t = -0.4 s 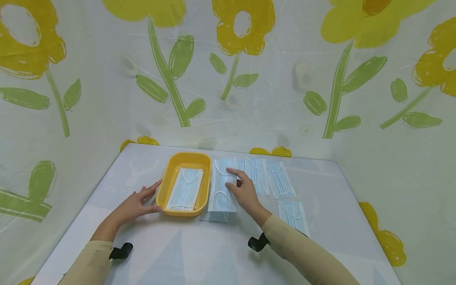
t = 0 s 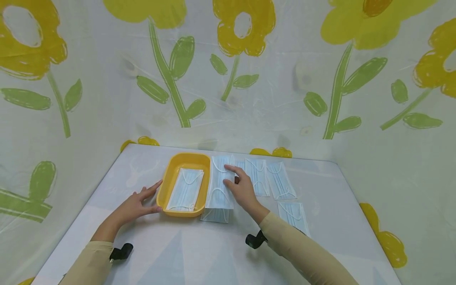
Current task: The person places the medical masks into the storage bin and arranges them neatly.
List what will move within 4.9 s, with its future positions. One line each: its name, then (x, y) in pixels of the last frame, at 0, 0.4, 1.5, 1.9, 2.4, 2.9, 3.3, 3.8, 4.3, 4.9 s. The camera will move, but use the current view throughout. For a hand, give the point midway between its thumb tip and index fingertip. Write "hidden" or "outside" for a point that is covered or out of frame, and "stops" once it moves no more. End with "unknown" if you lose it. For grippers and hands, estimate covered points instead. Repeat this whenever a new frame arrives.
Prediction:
light blue medical mask: (220, 181) (217, 179) (201, 182) (194, 181) (187, 182) (184, 184) (183, 186) (182, 187) (185, 190) (188, 191)
right hand: (222, 173) (219, 172) (201, 174) (194, 174) (188, 173) (183, 175) (182, 177) (181, 179) (186, 179) (191, 178)

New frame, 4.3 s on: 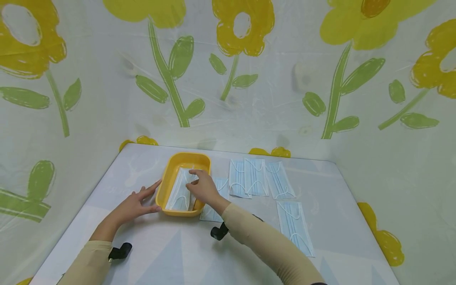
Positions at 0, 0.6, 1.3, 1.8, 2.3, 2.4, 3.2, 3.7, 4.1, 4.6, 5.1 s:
right hand: (185, 179) (190, 178) (197, 177) (201, 176) (206, 177) (207, 177) (215, 181) (220, 183) (225, 184) (229, 185) (234, 187)

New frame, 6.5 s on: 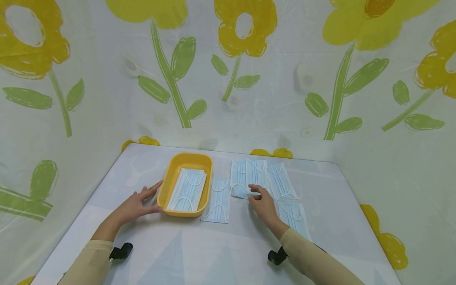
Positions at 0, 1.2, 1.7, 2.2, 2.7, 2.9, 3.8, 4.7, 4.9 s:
right hand: (248, 193) (261, 197) (268, 198) (275, 201) (279, 202) (281, 203) (294, 205) (301, 212) (301, 213)

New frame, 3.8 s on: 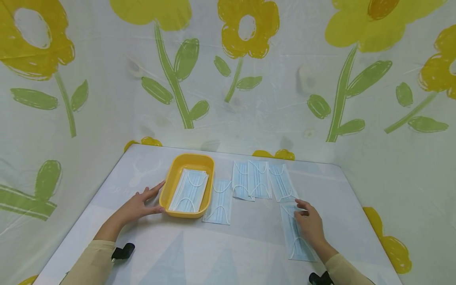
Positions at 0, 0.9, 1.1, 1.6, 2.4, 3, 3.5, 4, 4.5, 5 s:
light blue medical mask: (296, 230) (296, 230) (296, 230) (298, 231) (296, 229) (299, 224) (299, 225) (298, 224) (296, 221) (292, 218)
right hand: (296, 207) (303, 214) (303, 215) (301, 217) (300, 217) (303, 214) (304, 214) (304, 213) (302, 209) (298, 205)

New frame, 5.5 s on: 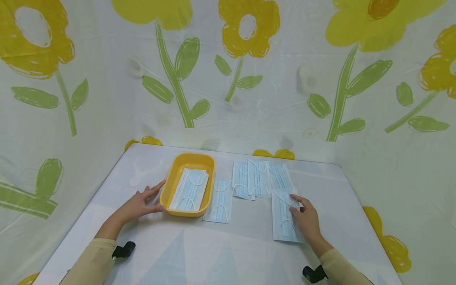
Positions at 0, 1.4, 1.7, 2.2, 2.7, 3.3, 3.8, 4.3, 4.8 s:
light blue medical mask: (287, 215) (266, 211) (263, 211) (257, 210) (251, 208) (245, 207) (239, 205) (234, 202) (228, 200)
right hand: (291, 202) (269, 198) (266, 198) (260, 196) (254, 195) (248, 192) (243, 191) (237, 189) (232, 187)

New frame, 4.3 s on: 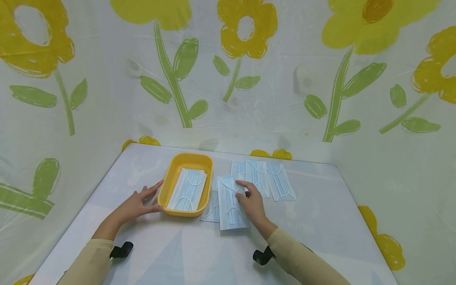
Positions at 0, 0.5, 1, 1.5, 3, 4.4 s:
light blue medical mask: (232, 202) (226, 200) (222, 197) (218, 193) (204, 183) (191, 180)
right hand: (235, 188) (230, 186) (226, 183) (222, 180) (209, 170) (195, 168)

